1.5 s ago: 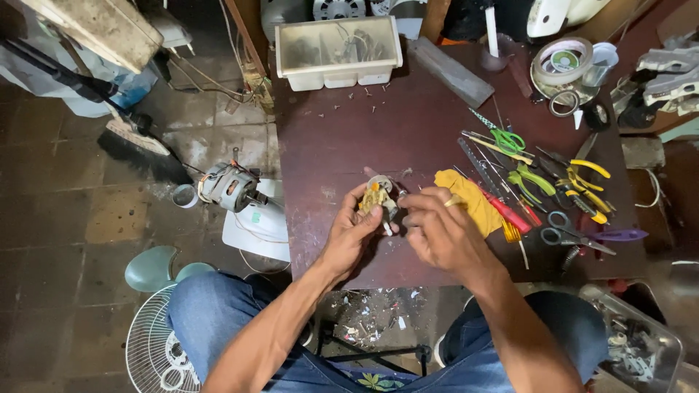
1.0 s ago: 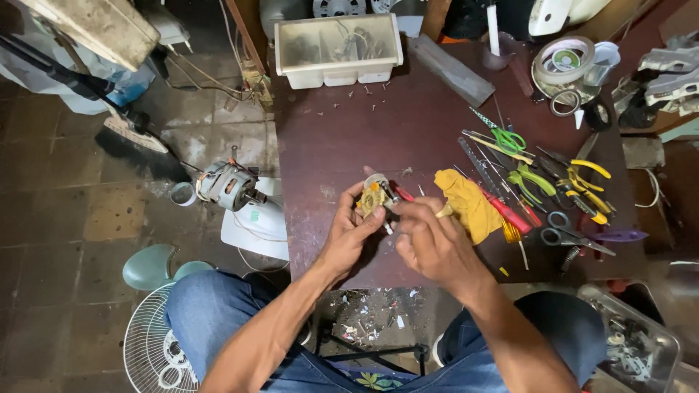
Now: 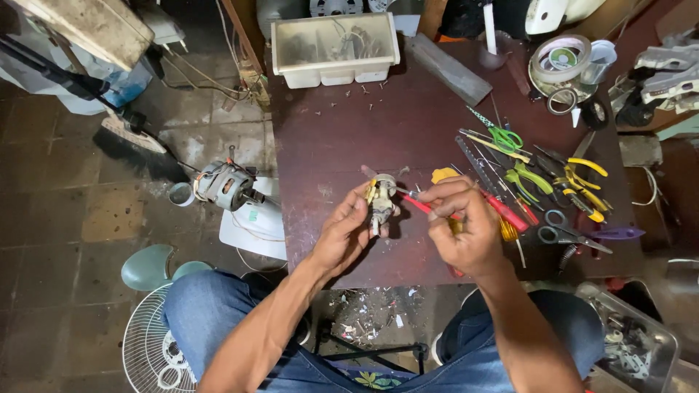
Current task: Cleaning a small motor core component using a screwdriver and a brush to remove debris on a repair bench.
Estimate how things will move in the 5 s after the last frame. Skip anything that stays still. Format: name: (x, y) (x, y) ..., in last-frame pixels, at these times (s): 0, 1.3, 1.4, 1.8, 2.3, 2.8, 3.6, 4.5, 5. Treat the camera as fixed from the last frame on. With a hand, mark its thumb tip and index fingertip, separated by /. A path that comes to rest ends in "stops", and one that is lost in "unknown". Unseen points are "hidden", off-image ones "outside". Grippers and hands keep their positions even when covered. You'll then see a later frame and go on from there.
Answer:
small cream and yellow motor gearbox: (381, 199) (381, 201) (382, 204) (380, 207) (356, 192) (342, 182) (346, 183) (350, 186) (358, 195)
red and clear tester screwdriver: (426, 199) (419, 212) (426, 205) (426, 206) (441, 196) (451, 188) (457, 181) stops
red toothbrush: (410, 199) (410, 199) (410, 199) (410, 199) (410, 199) (410, 199) (403, 194) (393, 190) (406, 192)
left hand: (361, 198)/(379, 181) (372, 207)/(377, 185) (379, 213)/(381, 184) (368, 202)/(382, 189) (369, 214)/(352, 168) (353, 204)/(335, 162) (331, 186)/(344, 165) (336, 193)/(348, 177) (359, 217)/(352, 171)
right hand: (434, 211)/(437, 218) (416, 229)/(415, 243) (423, 218)/(421, 230) (423, 225)/(423, 240) (438, 211)/(441, 220) (447, 195)/(450, 204) (408, 205)/(413, 203) (409, 202)/(398, 194) (423, 202)/(413, 196)

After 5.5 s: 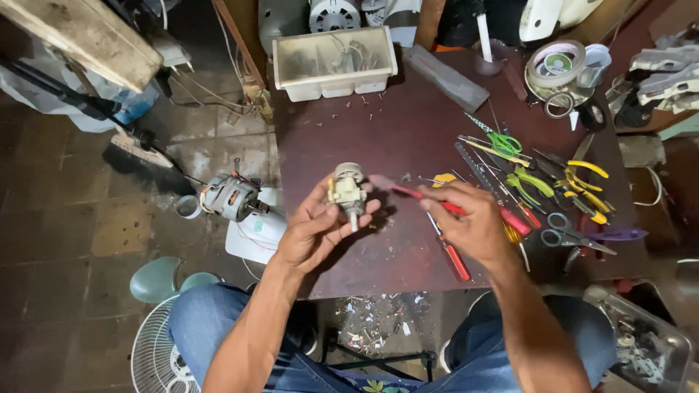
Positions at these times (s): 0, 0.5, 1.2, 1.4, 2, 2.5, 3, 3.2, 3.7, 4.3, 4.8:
small cream and yellow motor gearbox: (348, 191) (344, 184) (324, 180) (346, 186) (357, 200) (344, 194) (327, 190) (337, 190) (356, 193) (373, 206) (376, 207)
red and clear tester screwdriver: (446, 182) (446, 182) (446, 182) (446, 182) (446, 182) (446, 182) (446, 182) (446, 182) (417, 198) (416, 216) (428, 208)
red toothbrush: (417, 194) (400, 205) (399, 207) (403, 207) (417, 214) (435, 186) (435, 209) (424, 210) (424, 210) (424, 210) hidden
left hand: (337, 208)/(344, 172) (336, 195)/(339, 175) (315, 188)/(318, 175) (329, 192)/(335, 178) (350, 197)/(349, 190) (345, 214)/(339, 180) (327, 180)/(320, 179) (325, 179)/(329, 180) (339, 187)/(355, 189) (361, 196)/(361, 196) (362, 197)/(366, 198)
right hand: (424, 205)/(419, 198) (407, 214)/(402, 209) (412, 216)/(405, 211) (414, 213)/(409, 207) (427, 221)/(427, 217) (445, 197)/(446, 189) (448, 207)/(450, 204) (463, 195)/(470, 194) (426, 201)/(435, 186) (410, 230)/(411, 238) (435, 207)/(438, 206)

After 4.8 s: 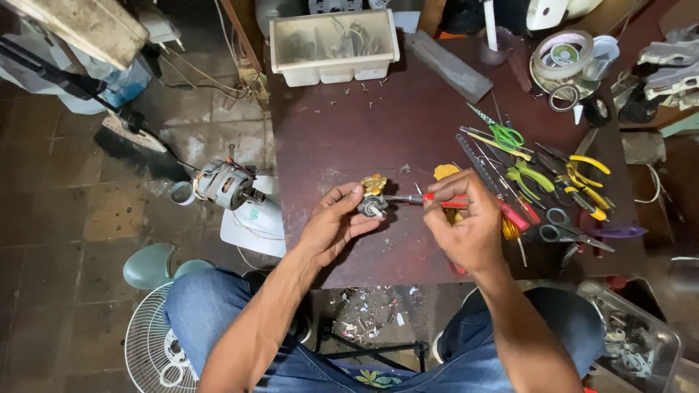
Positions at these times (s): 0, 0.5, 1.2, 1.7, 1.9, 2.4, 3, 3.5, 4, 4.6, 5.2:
small cream and yellow motor gearbox: (374, 198) (371, 200) (375, 206) (377, 207) (375, 204) (371, 197) (377, 203) (375, 200) (365, 185) (361, 182) (355, 179)
red and clear tester screwdriver: (427, 200) (415, 201) (420, 208) (418, 210) (417, 208) (417, 210) (418, 207) (427, 203) (428, 196) (422, 196) (416, 198)
left hand: (359, 187)/(364, 189) (357, 183)/(367, 195) (361, 187)/(366, 199) (363, 191)/(367, 195) (362, 191)/(365, 193) (360, 188)/(360, 186) (363, 194)/(366, 194) (360, 188)/(366, 191) (346, 180)/(360, 187) (341, 180)/(357, 184) (336, 180)/(351, 182)
right hand: (434, 199)/(437, 198) (418, 209)/(426, 214) (427, 215)/(442, 228) (422, 217)/(437, 234) (420, 214)/(435, 233) (424, 216)/(439, 229) (424, 213)/(439, 218) (430, 210)/(449, 218) (433, 199)/(452, 207) (428, 198)/(445, 200) (421, 198)/(438, 194)

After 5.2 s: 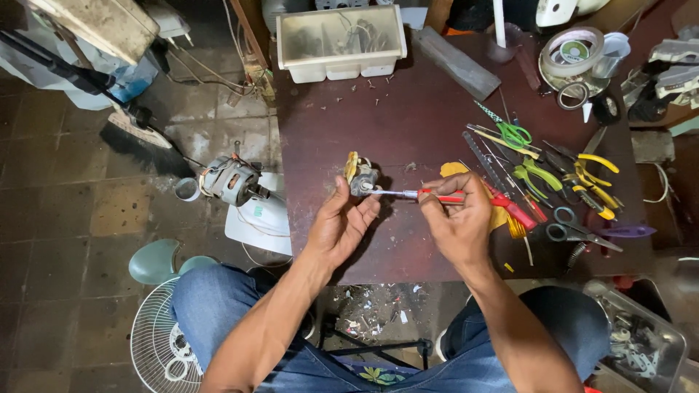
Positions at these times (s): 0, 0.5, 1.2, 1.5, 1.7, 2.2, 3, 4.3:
small cream and yellow motor gearbox: (360, 176) (352, 172) (353, 173) (355, 173) (355, 174) (351, 174) (360, 176) (334, 171)
red and clear tester screwdriver: (422, 195) (412, 196) (409, 200) (413, 200) (414, 197) (401, 208) (405, 203) (442, 190)
left hand: (341, 177)/(356, 179) (333, 178)/(348, 177) (335, 178)/(346, 182) (334, 177)/(347, 179) (335, 180)/(346, 179) (332, 179)/(345, 179) (334, 177)/(355, 178) (345, 188)/(324, 161)
right hand: (427, 196)/(444, 192) (417, 194)/(434, 195) (412, 200)/(426, 204) (414, 200)/(425, 210) (417, 196)/(427, 206) (398, 213)/(408, 221) (403, 209)/(412, 219) (443, 190)/(455, 201)

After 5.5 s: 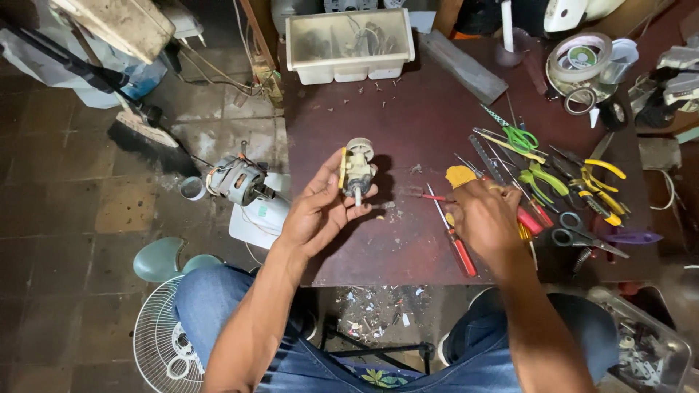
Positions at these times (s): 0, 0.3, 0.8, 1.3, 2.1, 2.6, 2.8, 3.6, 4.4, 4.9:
small cream and yellow motor gearbox: (357, 169) (361, 174) (372, 187) (371, 186) (362, 174) (374, 186) (374, 186) (379, 185) (374, 201) (334, 202)
red toothbrush: (439, 198) (443, 182) (434, 196) (441, 199) (417, 191) (428, 185) (430, 187) (447, 183) (457, 185) (423, 185)
left hand: (335, 178)/(346, 151) (340, 182)/(350, 154) (359, 189)/(365, 169) (364, 194)/(362, 165) (350, 182)/(358, 156) (375, 206)/(363, 175) (376, 206)/(363, 175) (365, 198)/(381, 179) (359, 218)/(380, 175) (308, 224)/(347, 169)
right hand: (451, 210)/(453, 204) (455, 194)/(451, 185) (433, 201)/(432, 199) (428, 204)/(424, 200) (415, 209)/(412, 204) (418, 200)/(420, 194) (424, 199)/(426, 195) (437, 201)/(438, 197) (441, 195)/(442, 188) (438, 199)/(435, 191)

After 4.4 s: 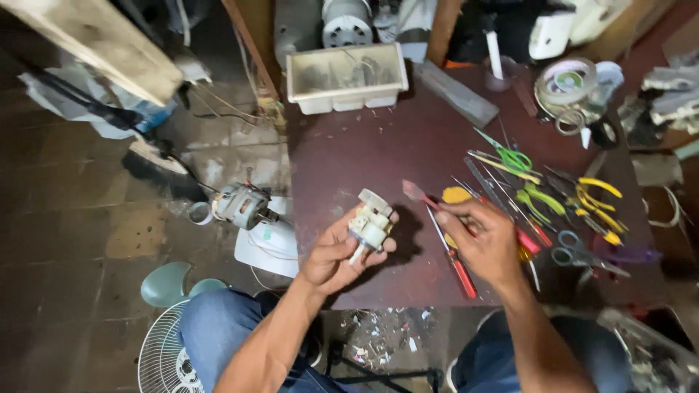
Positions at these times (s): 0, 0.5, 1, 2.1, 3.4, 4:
small cream and yellow motor gearbox: (371, 224) (332, 226) (372, 214) (371, 215) (388, 250) (369, 227)
red toothbrush: (440, 210) (432, 212) (408, 230) (433, 222) (447, 236) (454, 212)
left hand: (357, 241)/(377, 199) (307, 248)/(345, 193) (358, 220)/(363, 187) (354, 225)/(362, 188) (376, 244)/(394, 236) (362, 232)/(371, 218)
right hand: (436, 218)/(437, 210) (433, 221)/(429, 214) (409, 242)/(406, 237) (433, 230)/(434, 219) (450, 237)/(450, 241) (461, 217)/(469, 217)

